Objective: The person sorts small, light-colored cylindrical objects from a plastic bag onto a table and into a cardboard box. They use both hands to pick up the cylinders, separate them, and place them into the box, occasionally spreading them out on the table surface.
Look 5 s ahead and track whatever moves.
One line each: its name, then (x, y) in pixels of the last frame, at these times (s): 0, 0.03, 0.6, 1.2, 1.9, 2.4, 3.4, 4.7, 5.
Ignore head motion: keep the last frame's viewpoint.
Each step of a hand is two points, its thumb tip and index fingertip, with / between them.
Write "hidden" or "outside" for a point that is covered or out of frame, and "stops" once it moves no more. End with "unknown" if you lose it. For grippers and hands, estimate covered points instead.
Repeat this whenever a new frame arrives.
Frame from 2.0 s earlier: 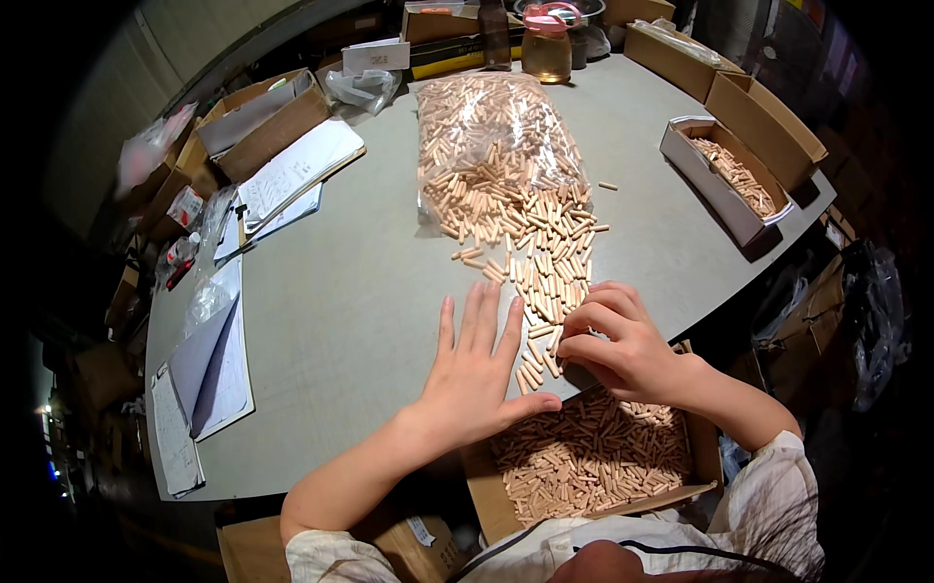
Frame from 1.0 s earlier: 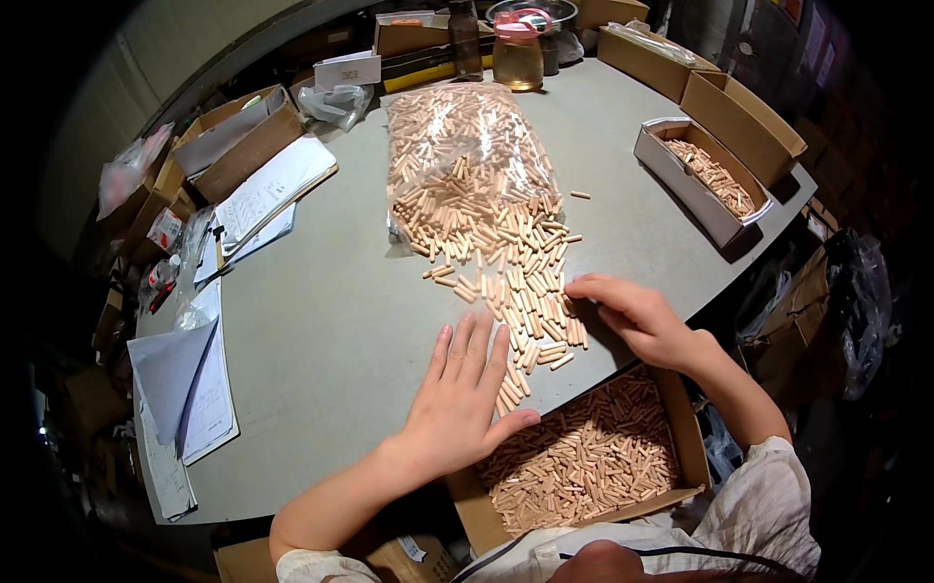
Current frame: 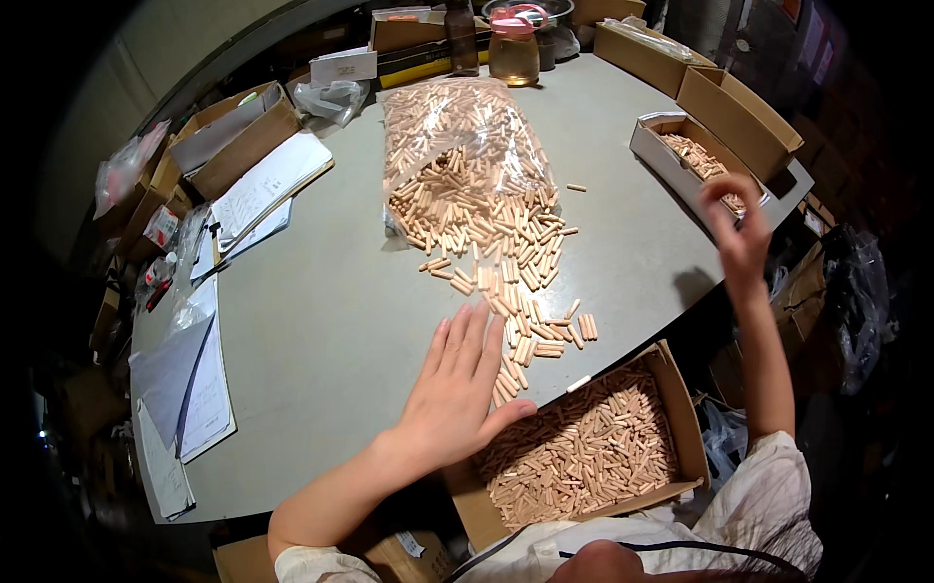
bunch of small wooden dowels: (534, 329) (535, 330) (527, 335) (524, 345) (537, 320) (551, 325) (545, 341) (563, 361) (558, 362)
left hand: (527, 405)/(494, 318) (529, 406)/(497, 318) (446, 322)/(462, 292) (496, 387)/(516, 378) (453, 323)/(435, 266) (524, 426)/(504, 319) (495, 378)/(483, 296) (517, 426)/(526, 341) (519, 421)/(509, 326)
right hand: (712, 202)/(711, 189) (722, 191)/(723, 176) (597, 334)/(562, 311) (613, 319)/(589, 312) (569, 406)/(536, 333) (633, 267)/(604, 256) (599, 308)/(560, 298) (618, 295)/(596, 283) (616, 298)/(589, 278)

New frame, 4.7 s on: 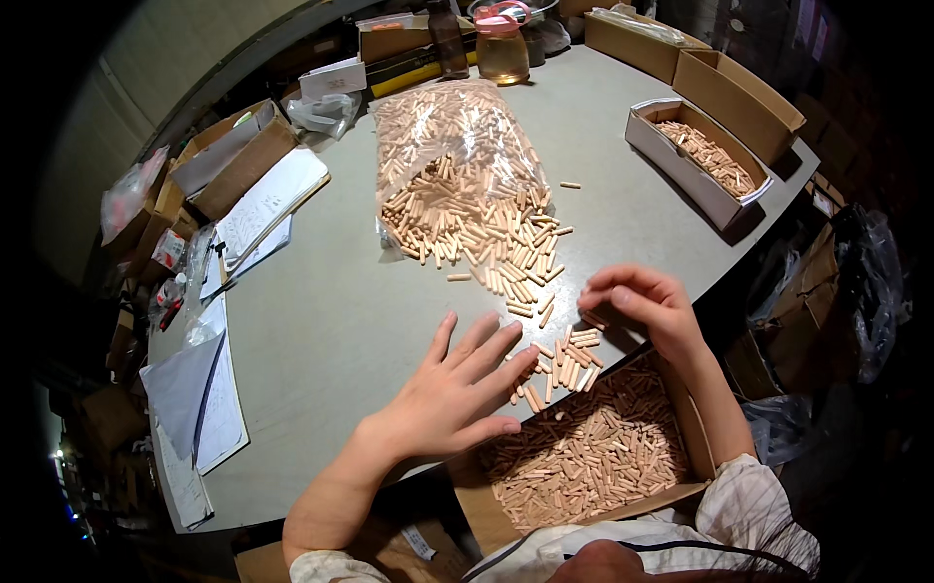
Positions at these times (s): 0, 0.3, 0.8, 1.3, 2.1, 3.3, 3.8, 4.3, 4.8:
bunch of small wooden dowels: (562, 364) (556, 365) (556, 366) (569, 425) hidden hidden hidden hidden hidden
bunch of small wooden dowels: (522, 262) (522, 262) (522, 262) (522, 262) (501, 309) (528, 321) stops
left hand: (517, 431)/(523, 346) (519, 426)/(505, 331) (522, 425)/(508, 330) (541, 481)/(562, 397) (494, 364)/(447, 295) (503, 399)/(481, 307) (511, 405)/(495, 314) (513, 398)/(481, 311) (510, 399)/(479, 313)
right hand: (614, 295)/(591, 283) (612, 298)/(584, 279) (617, 302)/(573, 280) (617, 391)/(593, 395) (525, 375)/(494, 300) (591, 189)/(550, 224) (534, 283)/(536, 271) (597, 217)/(604, 210) (634, 229)/(617, 214)

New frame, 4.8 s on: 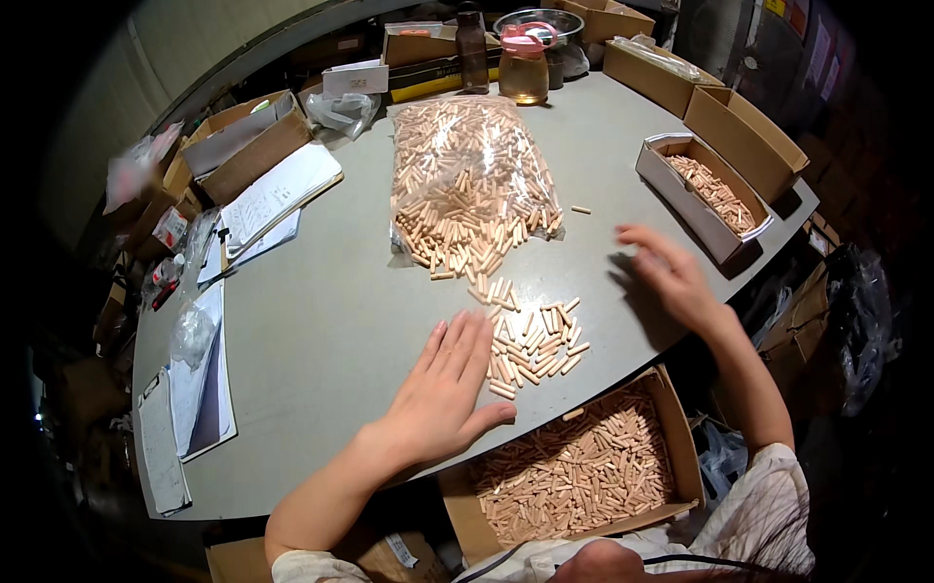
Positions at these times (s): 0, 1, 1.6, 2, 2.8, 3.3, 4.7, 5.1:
bunch of small wooden dowels: (531, 343) (543, 360) (553, 359) (552, 361) (539, 365) (543, 365) (566, 444) hidden
left hand: (510, 412)/(486, 325) (468, 359)/(462, 307) (519, 414)/(503, 333) (521, 429)/(508, 344) (522, 429)/(514, 341) (522, 428)/(504, 336) (518, 448)/(536, 424) (463, 354)/(464, 315)
right hand: (641, 257)/(626, 241) (579, 337)/(580, 330) (722, 193)/(720, 186) (647, 303)/(617, 276) (592, 408)/(569, 398) (594, 345)/(560, 302) (601, 387)/(570, 398) (586, 217)/(589, 207)

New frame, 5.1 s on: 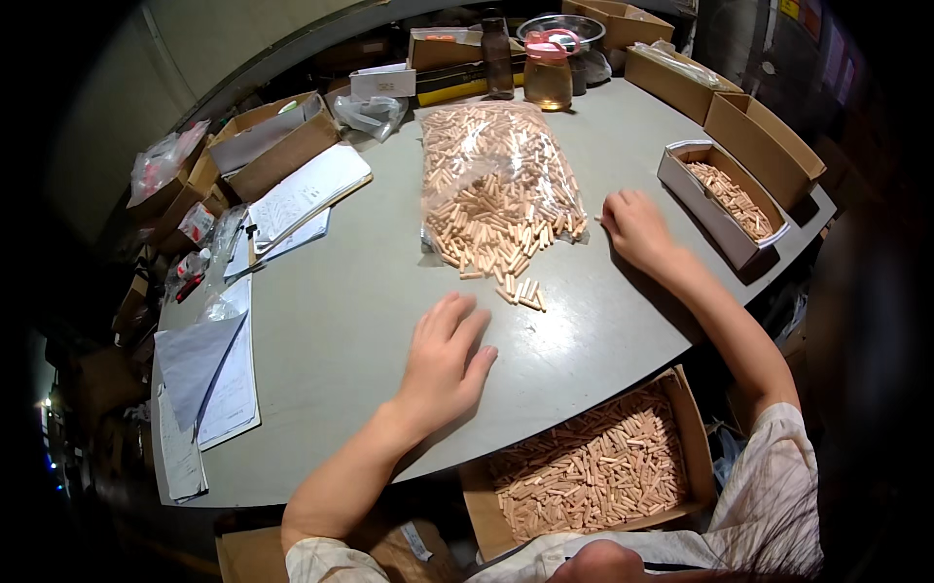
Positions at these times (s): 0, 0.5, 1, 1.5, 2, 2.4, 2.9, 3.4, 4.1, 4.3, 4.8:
bunch of small wooden dowels: (499, 245) (494, 241) (506, 301) (537, 327) (528, 326) (537, 336) (539, 335) (542, 333) (533, 342) stops
left hand: (485, 354)/(486, 316) (488, 346)/(444, 292) (509, 366)/(472, 296) (543, 412)/(519, 335) (537, 398)/(502, 320) (528, 409)/(513, 324) (524, 397)/(498, 315) (483, 347)/(461, 296) (487, 423)/(473, 289) (476, 429)/(466, 294) (431, 339)/(400, 288)
right hand: (604, 224)/(606, 214) (505, 221)/(502, 212) (532, 335)/(501, 295) (561, 400)/(549, 323) (544, 360)/(534, 286) (587, 372)/(577, 307) (592, 317)/(577, 302) (635, 301)/(602, 277) (621, 324)/(600, 294) (586, 362)/(563, 353) (585, 357)/(580, 352)

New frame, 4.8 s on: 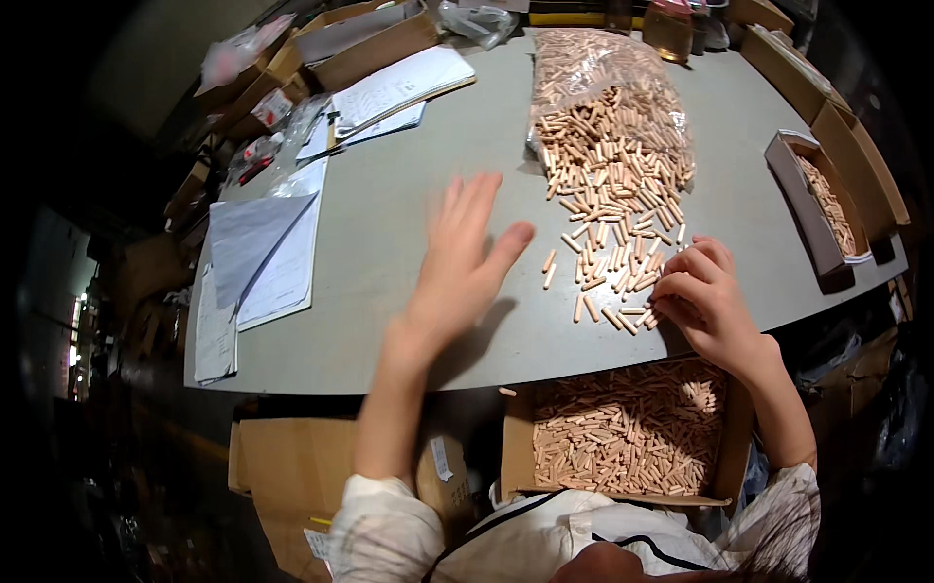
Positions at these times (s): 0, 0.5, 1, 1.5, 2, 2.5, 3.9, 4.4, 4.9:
small wooden dowel: hidden (449, 202) (449, 202) (449, 202) (591, 253) hidden hidden hidden hidden
small wooden dowel: hidden hidden hidden hidden hidden hidden hidden (644, 246) (661, 229)
left hand: (526, 242)/(503, 183) (478, 304)/(465, 266) (487, 298)/(458, 263) (493, 249)/(479, 200) (519, 260)/(531, 248) (540, 272)/(551, 248) (558, 308)/(592, 283) (567, 294)/(588, 275) (656, 233)/(649, 227)
right hand: (670, 306)/(669, 299) (691, 323)/(690, 314) (854, 240)/(860, 223) (725, 255)/(717, 228) (717, 260)/(709, 241) (715, 264)/(707, 241) (672, 261)/(660, 251) (670, 257)/(656, 240) (669, 235)/(671, 220)

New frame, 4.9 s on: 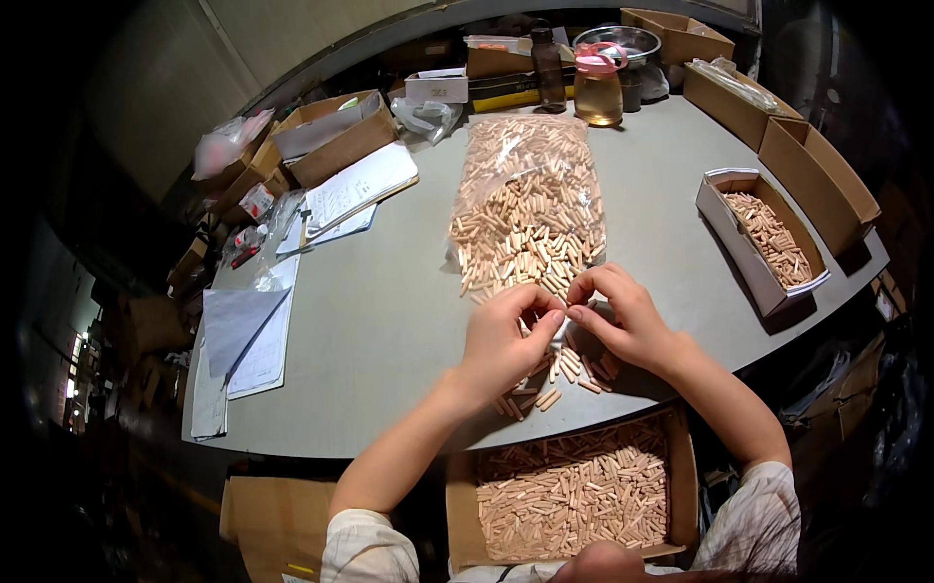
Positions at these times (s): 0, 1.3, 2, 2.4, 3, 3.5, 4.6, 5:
small wooden dowel: (565, 310) (556, 327) (557, 313) (557, 319) (554, 311) (562, 302) (606, 334) hidden
left hand: (557, 316)/(554, 310) (551, 326)/(543, 330) (549, 306)/(544, 315) (553, 316)/(545, 322) (537, 312)/(532, 318) (473, 309)/(476, 322) (358, 455)/(360, 448) (413, 413)/(418, 398)
right hand: (574, 315)/(576, 300) (566, 336)/(572, 333) (565, 317)/(566, 316) (564, 325)/(570, 323) (564, 316)/(563, 315) (567, 307)/(572, 303) (617, 333)/(611, 325) (641, 414)/(606, 403)

